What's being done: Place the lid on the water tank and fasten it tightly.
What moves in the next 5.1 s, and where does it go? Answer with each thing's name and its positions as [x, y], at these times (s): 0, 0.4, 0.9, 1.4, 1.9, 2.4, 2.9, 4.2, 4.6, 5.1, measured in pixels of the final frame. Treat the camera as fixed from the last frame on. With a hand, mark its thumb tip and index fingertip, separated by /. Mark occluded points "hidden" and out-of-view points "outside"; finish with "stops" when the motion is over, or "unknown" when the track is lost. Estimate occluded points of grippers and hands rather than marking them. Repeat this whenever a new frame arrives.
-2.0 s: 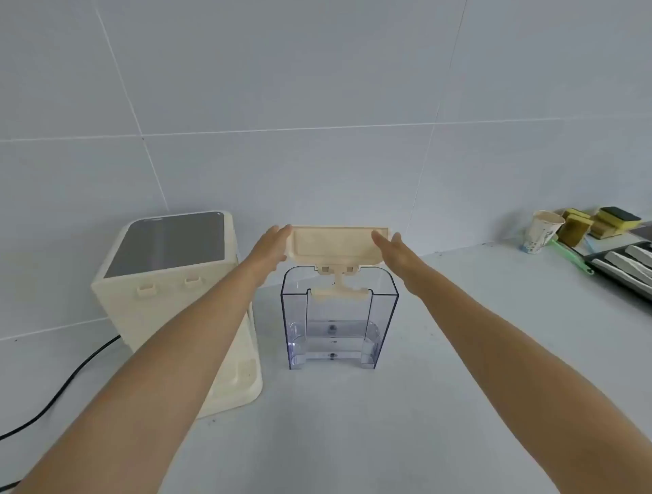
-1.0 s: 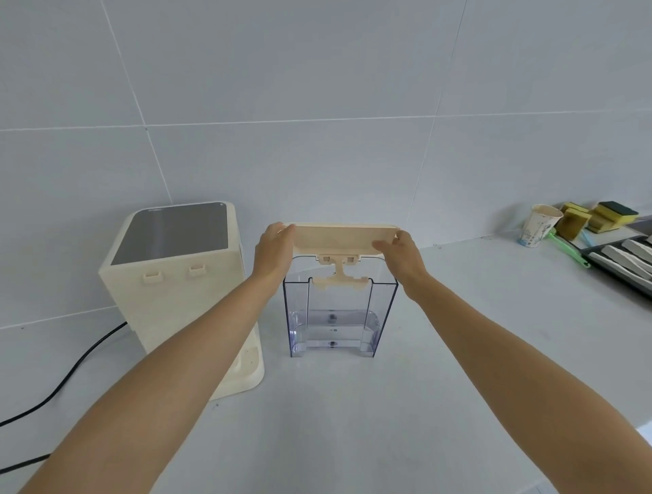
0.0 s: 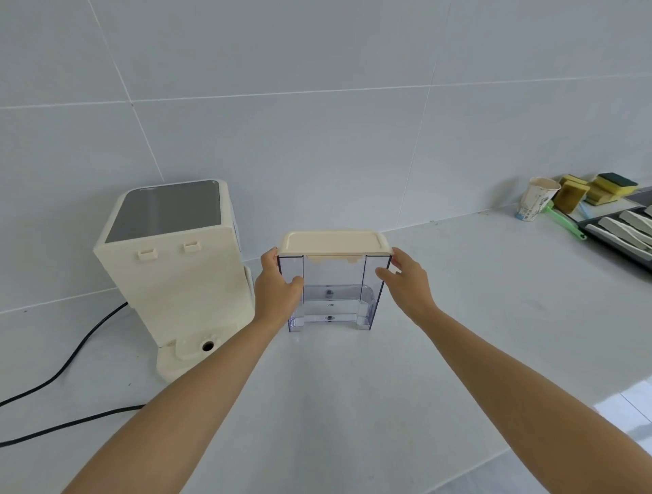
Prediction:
cream plastic tank lid: [334, 243] [334, 243] [333, 244] [334, 244] [335, 244] [344, 253] [350, 267] [348, 264] [346, 262] [346, 259]
clear plastic water tank: [332, 289] [332, 289] [332, 289] [332, 289] [333, 291] [339, 302] [346, 326] [347, 329] [346, 318] [344, 306]
left hand: [294, 275]/[279, 246] [290, 243]/[279, 252] [302, 244]/[294, 252] [303, 244]/[289, 256] [299, 243]/[286, 256] [313, 232]/[301, 243] [343, 229]/[347, 247] [368, 336]/[356, 300] [340, 335]/[342, 293] [308, 277]/[308, 237]
right hand: [381, 270]/[380, 260] [377, 241]/[391, 260] [365, 246]/[393, 230] [363, 252]/[370, 235] [364, 256]/[366, 246] [368, 274]/[376, 273] [344, 289]/[365, 297] [326, 231]/[326, 222] [345, 228]/[351, 223] [373, 245]/[396, 248]

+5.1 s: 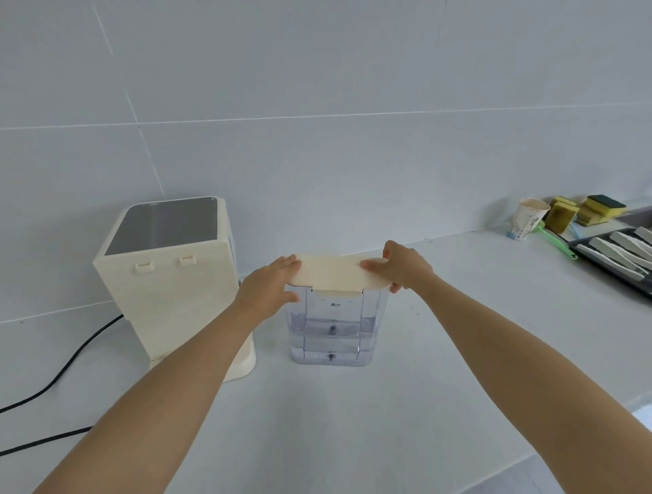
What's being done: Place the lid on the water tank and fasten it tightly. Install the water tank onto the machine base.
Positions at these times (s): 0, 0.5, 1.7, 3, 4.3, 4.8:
cream plastic tank lid: [336, 274] [333, 275] [335, 273] [168, 210] [160, 231] [165, 247]
clear plastic water tank: [334, 321] [331, 326] [329, 322] [179, 284] [170, 297] [175, 308]
left hand: [299, 291]/[300, 253] [302, 294]/[297, 249] [303, 315]/[298, 281] [139, 284]/[127, 257] [122, 303]/[123, 277] [131, 315]/[127, 281]
right hand: [362, 261]/[385, 264] [364, 268]/[381, 283] [350, 331]/[374, 305] [218, 280]/[231, 257] [201, 292]/[218, 260] [203, 304]/[220, 270]

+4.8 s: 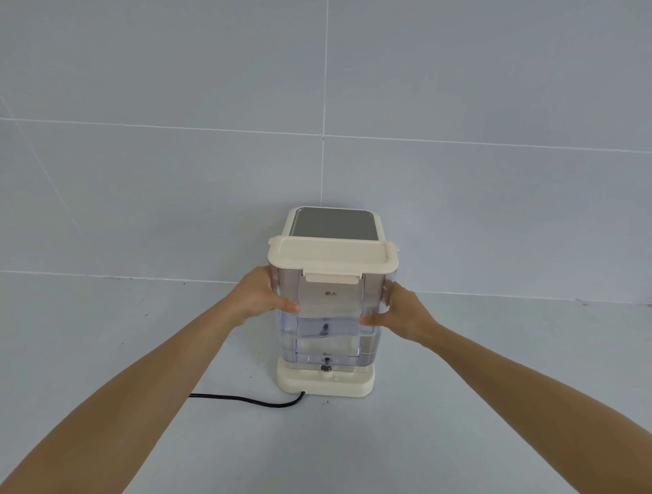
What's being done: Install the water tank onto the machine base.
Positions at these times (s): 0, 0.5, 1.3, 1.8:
cream plastic tank lid: [333, 255] [332, 265] [331, 272] [331, 273]
clear plastic water tank: [330, 316] [330, 325] [328, 330] [329, 331]
left hand: [299, 313]/[295, 279] [301, 322]/[294, 292] [299, 329]/[287, 300] [299, 326]/[291, 295]
right hand: [358, 320]/[371, 287] [356, 328]/[370, 295] [357, 334]/[372, 301] [358, 337]/[374, 307]

